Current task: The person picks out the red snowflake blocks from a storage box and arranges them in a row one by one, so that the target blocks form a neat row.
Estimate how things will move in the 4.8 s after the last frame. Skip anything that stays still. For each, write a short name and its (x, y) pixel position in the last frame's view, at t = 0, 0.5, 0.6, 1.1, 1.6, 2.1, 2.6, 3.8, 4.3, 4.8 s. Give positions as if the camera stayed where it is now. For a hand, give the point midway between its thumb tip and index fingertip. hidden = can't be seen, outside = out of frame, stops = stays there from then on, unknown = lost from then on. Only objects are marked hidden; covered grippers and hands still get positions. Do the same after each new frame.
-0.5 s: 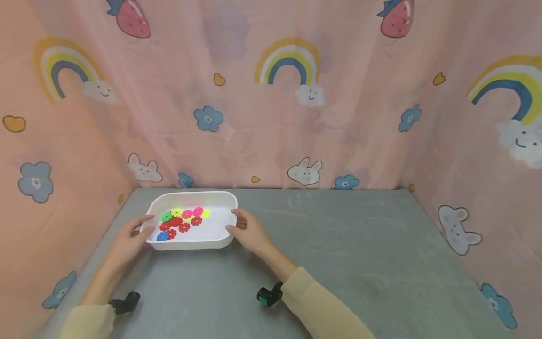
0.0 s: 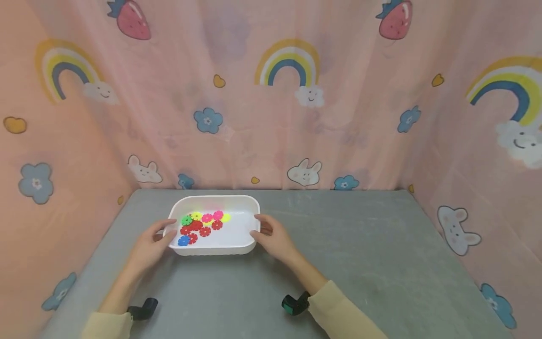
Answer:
white plastic storage box: (213, 225) (231, 232) (234, 234) (242, 242) stops
red snowflake block: (217, 225) (217, 225) (217, 225) (217, 225) (217, 225) (217, 225) (217, 225) (241, 240) (244, 249) (251, 240)
left hand: (186, 224) (203, 233) (206, 234) (214, 243) (215, 240) (215, 235) stops
right hand: (261, 223) (279, 232) (282, 234) (290, 243) (293, 230) (273, 225) (254, 229) (248, 246) (253, 247) (261, 237)

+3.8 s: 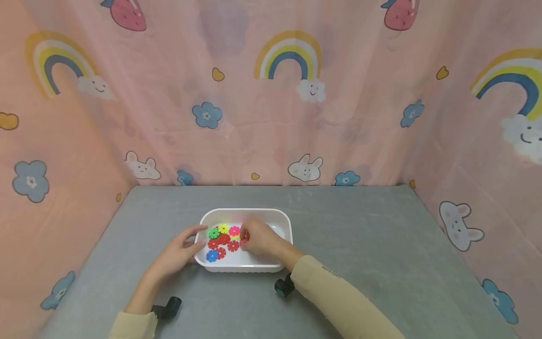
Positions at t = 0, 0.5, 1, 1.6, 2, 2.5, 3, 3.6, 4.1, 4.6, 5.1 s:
red snowflake block: (244, 240) (247, 248) (254, 239) (276, 216) (291, 207) (299, 215) (298, 220) stops
right hand: (249, 244) (255, 244) (262, 235) (285, 212) (300, 202) (309, 211) (308, 215) (308, 205) (285, 211) (257, 226) (243, 238)

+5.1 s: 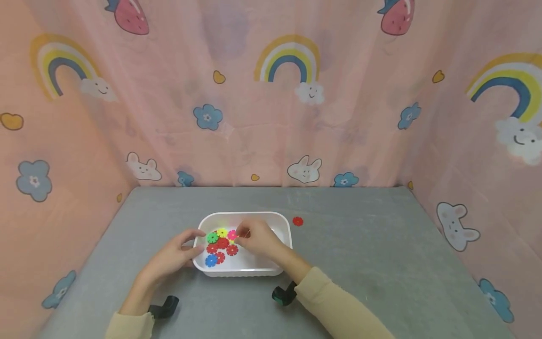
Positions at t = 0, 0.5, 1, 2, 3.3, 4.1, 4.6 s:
red snowflake block: (232, 250) (232, 250) (231, 250) (234, 246) (290, 215) (309, 220) (308, 221)
right hand: (243, 238) (239, 248) (240, 251) (244, 243) (300, 212) (318, 216) (317, 214)

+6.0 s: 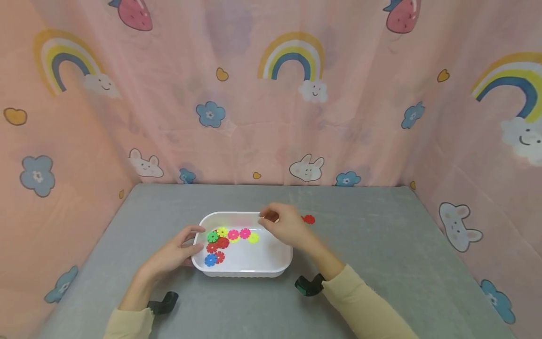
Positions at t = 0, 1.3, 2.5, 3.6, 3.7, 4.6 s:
red snowflake block: (220, 257) (219, 255) (225, 249) (260, 225) (265, 223) (298, 211)
right hand: (267, 220) (225, 255) (234, 251) (269, 225) (274, 223) (307, 210)

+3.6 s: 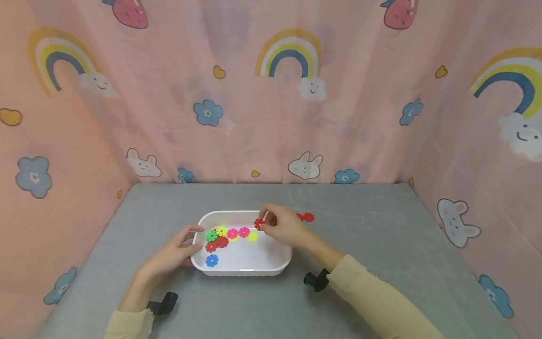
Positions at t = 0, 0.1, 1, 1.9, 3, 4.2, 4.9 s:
red snowflake block: (259, 224) (264, 222) (297, 209) (320, 214) (319, 219) stops
right hand: (268, 224) (273, 221) (306, 208) (328, 211) (319, 198) (251, 221) (230, 237)

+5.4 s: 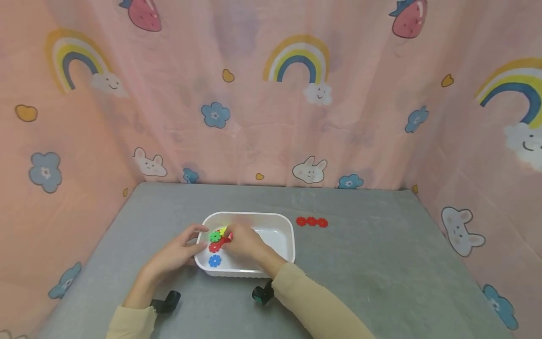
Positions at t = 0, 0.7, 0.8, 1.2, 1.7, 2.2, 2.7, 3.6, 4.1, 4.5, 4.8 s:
red snowflake block: (225, 241) (226, 244) (227, 244) (227, 243) (237, 240) (248, 237) (265, 229) (309, 215) (326, 213) (333, 222) (333, 222)
right hand: (232, 244) (235, 245) (235, 246) (235, 246) (244, 240) (257, 236) (274, 227) (318, 213) (334, 211) (340, 219) (340, 219)

